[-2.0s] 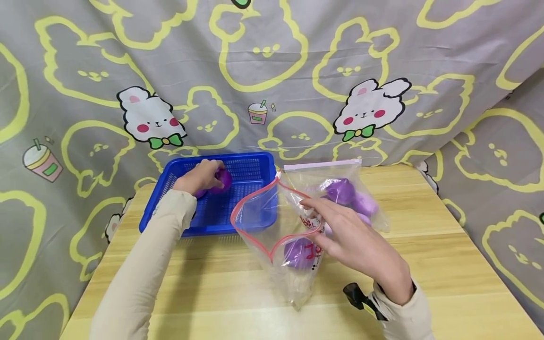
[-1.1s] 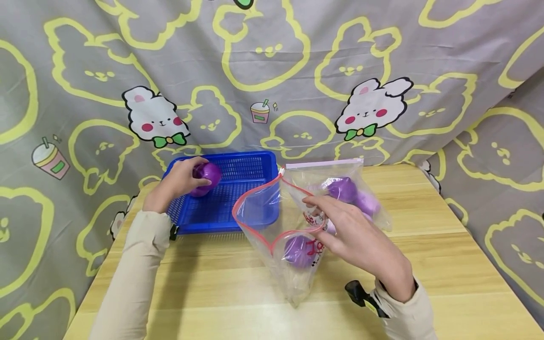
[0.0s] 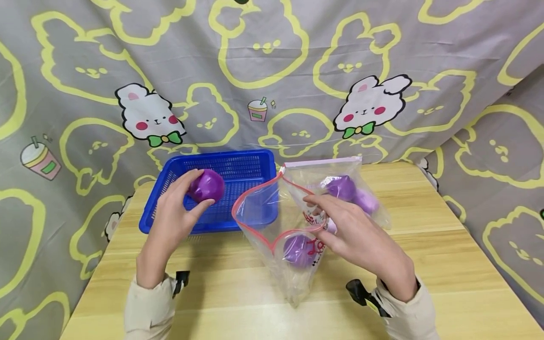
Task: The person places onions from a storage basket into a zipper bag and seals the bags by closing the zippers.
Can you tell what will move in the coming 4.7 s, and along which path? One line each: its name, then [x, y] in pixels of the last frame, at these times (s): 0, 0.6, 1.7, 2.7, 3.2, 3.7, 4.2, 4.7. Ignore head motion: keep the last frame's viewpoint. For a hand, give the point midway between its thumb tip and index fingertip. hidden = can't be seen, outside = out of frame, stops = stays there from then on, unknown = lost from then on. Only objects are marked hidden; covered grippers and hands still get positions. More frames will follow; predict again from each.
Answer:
purple onion: [207, 187] [212, 195] [242, 218] [254, 237] [300, 227] stops
left hand: [207, 187] [210, 200] [241, 221] [247, 237] [245, 234] [227, 213] [226, 207] [222, 200]
right hand: [310, 214] [309, 216] [294, 223] [298, 219] [299, 218] stops

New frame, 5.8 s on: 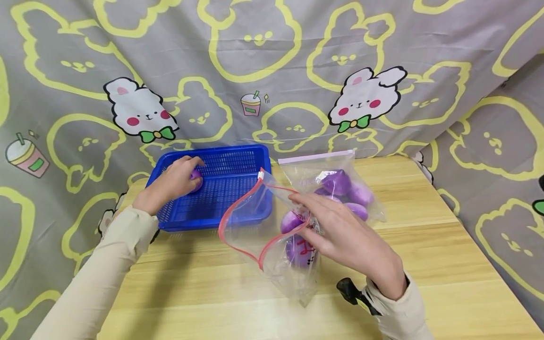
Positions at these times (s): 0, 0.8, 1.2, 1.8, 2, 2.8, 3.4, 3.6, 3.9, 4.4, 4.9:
purple onion: [192, 180] [191, 180] [188, 183] [191, 179] [191, 177] [204, 179] [212, 180] [211, 184] [215, 187] [213, 187] [227, 199]
left hand: [200, 172] [195, 172] [191, 185] [196, 180] [198, 178] [210, 179] [219, 181] [218, 183] [220, 188] [218, 191] [229, 204]

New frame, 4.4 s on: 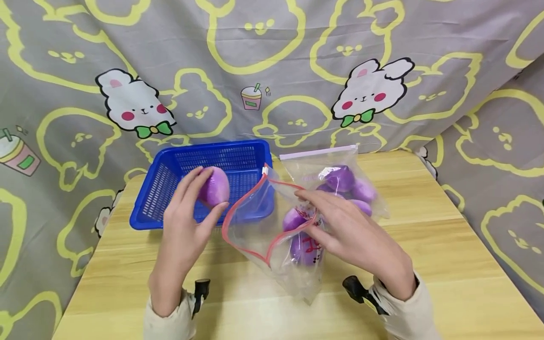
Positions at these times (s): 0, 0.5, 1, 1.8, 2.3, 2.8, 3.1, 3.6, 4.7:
purple onion: [213, 187] [231, 203] [250, 218] [232, 257] stops
clear bag with red zipper: [280, 234] [281, 236] [283, 237] [279, 238] [268, 250] [262, 269] [289, 244] [277, 233] [267, 232]
left hand: [219, 190] [232, 206] [257, 224] [253, 234] [227, 225] [243, 207] [228, 205] [212, 197] [228, 215]
right hand: [300, 210] [299, 210] [302, 210] [299, 211] [301, 234] [309, 242] [313, 212] [331, 225] [225, 211]

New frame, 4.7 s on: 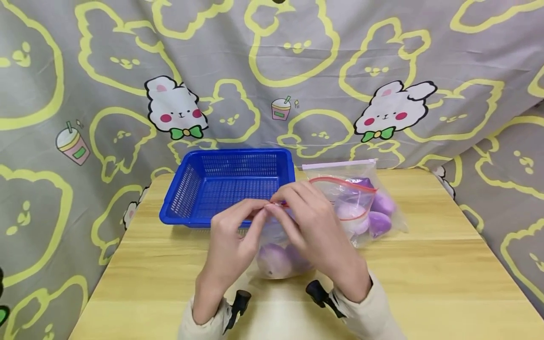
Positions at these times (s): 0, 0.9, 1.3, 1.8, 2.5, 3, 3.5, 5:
clear bag with red zipper: [306, 229] [306, 224] [305, 223] [305, 224] [302, 225] [299, 225] [297, 225] [295, 224]
left hand: [270, 210] [271, 210] [270, 207] [265, 205] [257, 201] [252, 199] [246, 197] [231, 192]
right hand: [270, 206] [279, 207] [281, 205] [287, 203] [295, 200] [302, 198] [307, 197] [327, 194]

